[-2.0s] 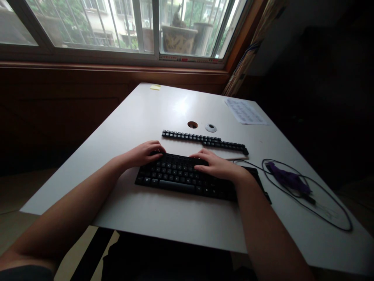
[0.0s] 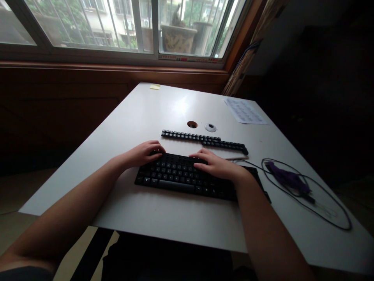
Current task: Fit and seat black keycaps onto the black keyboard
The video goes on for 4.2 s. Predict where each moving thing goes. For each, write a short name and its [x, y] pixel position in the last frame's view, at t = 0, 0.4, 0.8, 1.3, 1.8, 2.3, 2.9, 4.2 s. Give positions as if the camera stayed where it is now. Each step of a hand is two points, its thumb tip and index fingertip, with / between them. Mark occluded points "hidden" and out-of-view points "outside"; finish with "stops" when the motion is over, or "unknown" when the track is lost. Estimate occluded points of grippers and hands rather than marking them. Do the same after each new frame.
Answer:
black keycap: [204, 143] [204, 143] [204, 143] [204, 143] [204, 144] [203, 149] [203, 153] [200, 167]
right hand: [195, 166]/[189, 158] [195, 167]/[189, 158] [195, 169]/[188, 158] [200, 156]/[193, 154] [210, 150]/[204, 142] [208, 150]/[203, 146] [205, 154]/[204, 154] [203, 170]/[200, 167]

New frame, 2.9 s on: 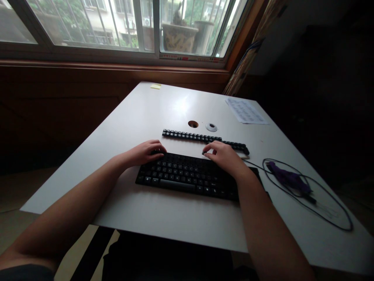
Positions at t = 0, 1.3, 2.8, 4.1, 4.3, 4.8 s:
black keycap: [205, 153] [201, 166] stops
right hand: [206, 153]/[205, 153] [204, 170]/[201, 167] [202, 170]/[197, 160] stops

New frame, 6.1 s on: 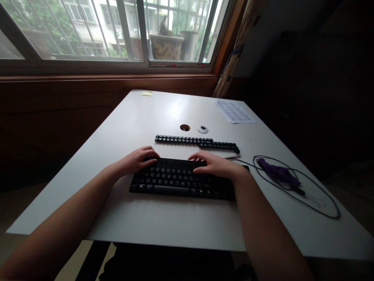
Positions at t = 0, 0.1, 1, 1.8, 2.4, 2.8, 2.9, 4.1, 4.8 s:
small wooden-handled brush: [230, 157] [230, 157] [224, 162] [227, 158] [273, 157] [270, 172] [268, 173] [264, 174] [264, 174]
black keycap: [201, 145] [201, 145] [201, 145] [201, 145] [201, 145] [201, 145] [201, 145] [198, 151] [198, 168]
left hand: [156, 160]/[160, 160] [156, 160]/[160, 160] [155, 160]/[157, 159] [153, 160]/[155, 158] stops
right hand: [195, 171]/[190, 161] [196, 166]/[191, 161] [215, 160]/[213, 160] [216, 157]/[213, 158] [270, 145]/[269, 147] [260, 156]/[262, 159] [259, 154]/[260, 158] [202, 152]/[198, 149] [200, 169]/[198, 169]

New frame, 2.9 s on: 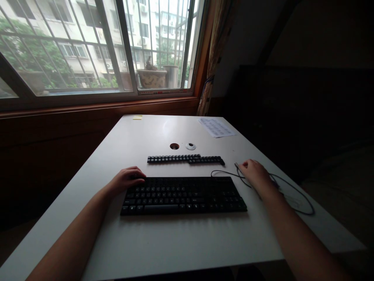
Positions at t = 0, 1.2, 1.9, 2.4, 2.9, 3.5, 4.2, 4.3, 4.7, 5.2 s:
black keycap: [191, 162] [188, 168] [189, 185] [189, 186] stops
left hand: [144, 181]/[146, 179] [144, 181]/[146, 179] [144, 181]/[146, 178] [145, 181]/[147, 178] [145, 181]/[146, 179] [145, 181]/[147, 179] [145, 181]/[146, 179] [145, 181]/[146, 179] [149, 185]/[152, 180] [150, 190]/[153, 180]
right hand: [240, 164]/[242, 167] [192, 168]/[188, 165] [191, 186]/[189, 186] [191, 188]/[189, 188] [190, 190]/[188, 190] [188, 186]/[185, 176] stops

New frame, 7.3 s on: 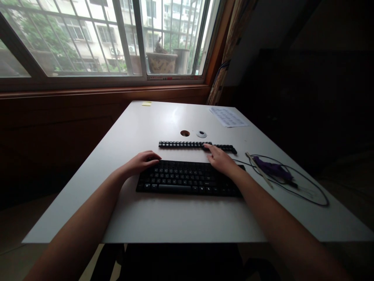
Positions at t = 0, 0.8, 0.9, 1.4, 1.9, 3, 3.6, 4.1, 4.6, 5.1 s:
black keycap: [205, 148] [205, 159] [204, 160] [204, 160] [204, 170] [207, 167] [203, 171] stops
right hand: [209, 156]/[203, 145] [205, 159]/[201, 159] [204, 160]/[201, 162] [205, 161]/[202, 159] [206, 172]/[203, 170] [210, 168]/[207, 166] [204, 172]/[200, 162] [205, 170]/[201, 163] stops

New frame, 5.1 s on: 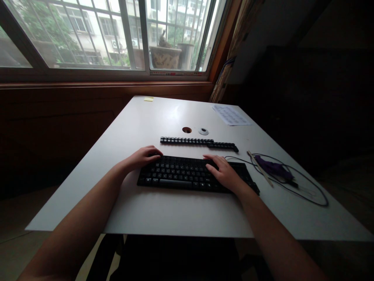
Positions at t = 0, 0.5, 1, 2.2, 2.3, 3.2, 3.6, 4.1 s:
black keycap: [210, 145] [210, 145] [210, 145] [210, 145] [210, 145] [210, 146] [208, 152] [207, 154]
right hand: [208, 166]/[204, 157] [207, 166]/[204, 157] [208, 167]/[204, 157] [208, 167]/[204, 156] [208, 168]/[204, 156] [217, 152]/[210, 144] [214, 153]/[207, 149] [209, 155]/[206, 154]

